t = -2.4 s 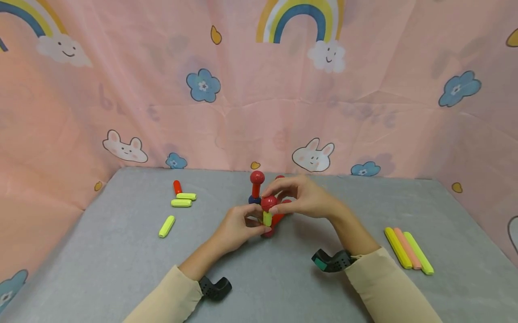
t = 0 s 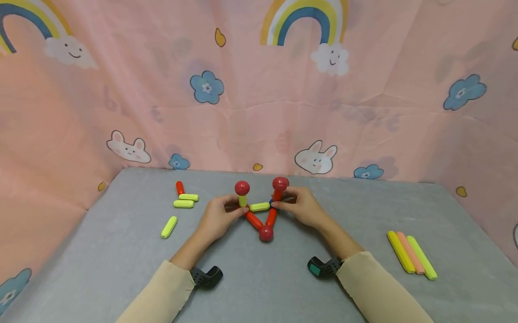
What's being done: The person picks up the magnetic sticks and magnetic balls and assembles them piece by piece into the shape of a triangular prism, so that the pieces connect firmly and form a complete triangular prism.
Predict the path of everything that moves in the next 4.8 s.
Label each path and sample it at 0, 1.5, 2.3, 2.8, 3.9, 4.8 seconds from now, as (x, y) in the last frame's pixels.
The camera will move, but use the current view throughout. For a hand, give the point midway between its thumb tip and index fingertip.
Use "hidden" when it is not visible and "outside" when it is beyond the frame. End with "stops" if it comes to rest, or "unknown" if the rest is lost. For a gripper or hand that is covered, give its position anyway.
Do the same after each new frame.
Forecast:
red magnetic ball: (242, 188) (251, 176) stops
red magnetic ball: (283, 183) (283, 183) (283, 183) (283, 183) (283, 183) (294, 161)
short neon yellow magnetic stick: (169, 227) (173, 220) (231, 214) (259, 219) (255, 221) (253, 216)
left hand: (255, 206) (194, 212) (240, 215) (269, 219) (264, 224) (264, 216)
right hand: (280, 200) (279, 204) (282, 205) (287, 208) (296, 180) (298, 160)

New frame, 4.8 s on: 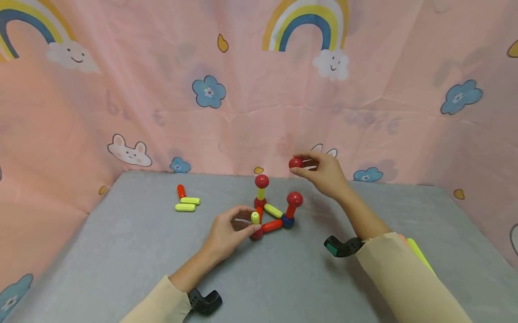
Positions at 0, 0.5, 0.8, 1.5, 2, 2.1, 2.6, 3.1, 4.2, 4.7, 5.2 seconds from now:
red magnetic ball: (261, 181) (261, 181) (261, 181) (261, 181) (267, 181) (274, 181) (286, 179) stops
red magnetic ball: (295, 164) (264, 193) (257, 202) (255, 210) (254, 209) (254, 206) (262, 198) stops
short neon yellow magnetic stick: (255, 220) (255, 219) (256, 219) (256, 223) (257, 223) (257, 220) (263, 212) stops
short neon yellow magnetic stick: (185, 207) (185, 207) (185, 207) (185, 207) (185, 207) (185, 207) (185, 207) (186, 207) (273, 188) (283, 198) (284, 200)
left hand: (266, 220) (266, 220) (266, 221) (266, 222) (267, 228) (268, 224) (260, 214) (193, 207) (277, 193) (289, 202) (290, 205)
right hand: (299, 164) (267, 191) (261, 205) (275, 194) (287, 217) (290, 218) (295, 223) (299, 218) (307, 204) stops

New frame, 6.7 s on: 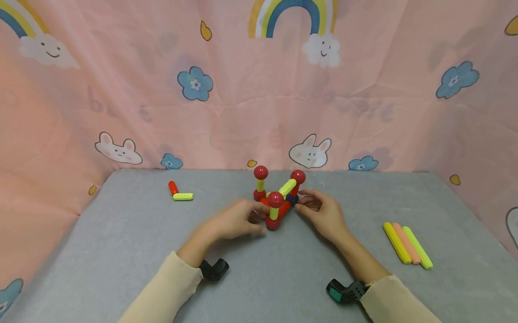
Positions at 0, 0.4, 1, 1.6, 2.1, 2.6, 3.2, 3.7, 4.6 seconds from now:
red magnetic ball: (261, 172) (260, 182) (259, 183) (261, 183) (262, 183) hidden hidden hidden (261, 184)
red magnetic ball: (275, 199) (294, 198) (294, 198) (299, 192) stops
short neon yellow magnetic stick: (274, 214) (291, 212) (291, 212) (295, 206) stops
short neon yellow magnetic stick: (287, 187) (292, 182) (292, 182) (292, 177) stops
short neon yellow magnetic stick: (183, 196) (183, 196) (183, 196) (181, 197) (197, 184) (266, 179) (284, 187) stops
left hand: (276, 223) (286, 227) (209, 194) (195, 197) (212, 185) (281, 184) (297, 192) (296, 191) (282, 191)
right hand: (304, 200) (305, 203) (294, 214) (299, 210) (309, 194) (309, 190) stops

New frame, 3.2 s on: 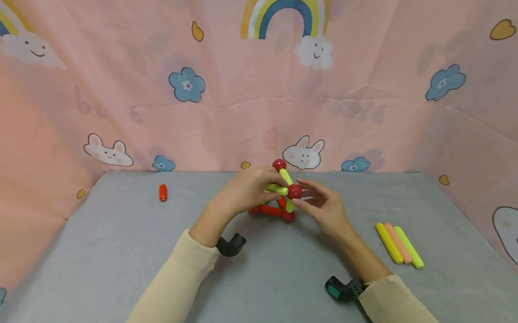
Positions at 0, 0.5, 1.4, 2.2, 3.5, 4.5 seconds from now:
red magnetic ball: hidden hidden (255, 186) (270, 197) (291, 210) (296, 204)
red magnetic ball: (295, 191) (294, 191) (295, 191) (302, 182) (294, 179) (289, 173)
short neon yellow magnetic stick: (290, 205) (290, 205) (290, 205) (298, 196) hidden hidden
short neon yellow magnetic stick: (286, 177) (286, 177) (286, 177) (288, 172) (276, 180) (275, 177)
short neon yellow magnetic stick: (277, 189) (276, 190) (274, 190) (287, 190) (292, 192) (291, 187)
left hand: (290, 193) (289, 192) (276, 192) (284, 198) (287, 232) (180, 186)
right hand: (303, 191) (302, 192) (300, 191) (309, 181) (304, 199) (291, 228)

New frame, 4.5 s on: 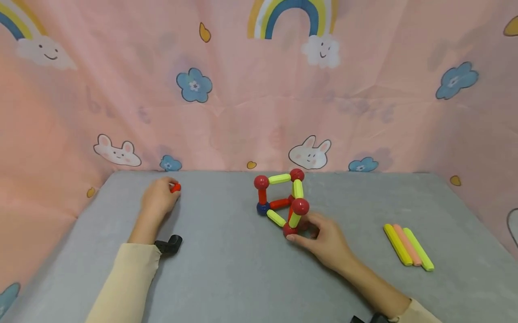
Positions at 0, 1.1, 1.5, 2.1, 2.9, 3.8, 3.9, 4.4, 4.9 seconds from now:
red magnetic ball: (300, 206) (300, 206) (300, 206) (295, 202) (294, 202) (304, 207) (306, 207) (312, 205) (313, 205)
short red magnetic stick: (176, 188) (276, 191) (276, 191) (279, 194) (279, 195) (284, 203) (285, 203) (291, 202) (292, 203)
long yellow magnetic stick: (397, 245) (397, 245) (397, 245) (397, 245) (397, 245) (396, 245) (396, 245) (345, 229) (287, 223)
left hand: (187, 186) (284, 193) (285, 194) (287, 198) (288, 196) (278, 204) (280, 205) stops
right hand: (297, 229) (302, 228) (304, 218) (300, 202) (302, 202) (397, 240) (395, 241) (346, 228) (294, 226)

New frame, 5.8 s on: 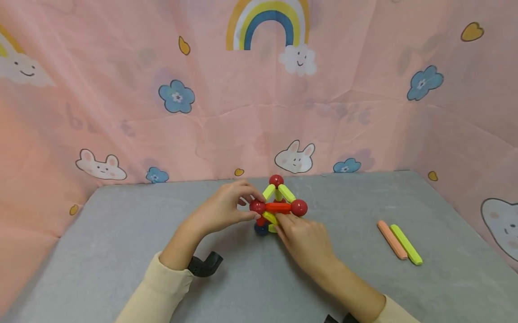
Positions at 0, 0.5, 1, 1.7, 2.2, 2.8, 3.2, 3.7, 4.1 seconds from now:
red magnetic ball: (299, 208) (299, 208) (299, 208) (300, 207) (303, 205) (302, 196) (294, 182) stops
red magnetic ball: (276, 181) (276, 181) (276, 181) (276, 181) (276, 181) (269, 181) (258, 183) (256, 192) (257, 191)
short neon yellow magnetic stick: (278, 196) (278, 196) (278, 196) (278, 195) (278, 195) (267, 195) (259, 195) hidden hidden
short neon yellow magnetic stick: (287, 193) (287, 193) (287, 193) (288, 193) (289, 193) (284, 188) (276, 183) stops
short red magnetic stick: (278, 207) (278, 207) (278, 207) (280, 207) (282, 207) (285, 203) (287, 194) stops
long yellow magnetic stick: (272, 219) (275, 219) (279, 220) (279, 220) (281, 221) (285, 217) (290, 208) hidden hidden
left hand: (270, 210) (271, 211) (271, 212) (271, 212) (273, 213) (274, 213) (265, 190) stops
right hand: (283, 225) (285, 224) (316, 207) (297, 229) (299, 229) (304, 216) (313, 208) (285, 232) (283, 231)

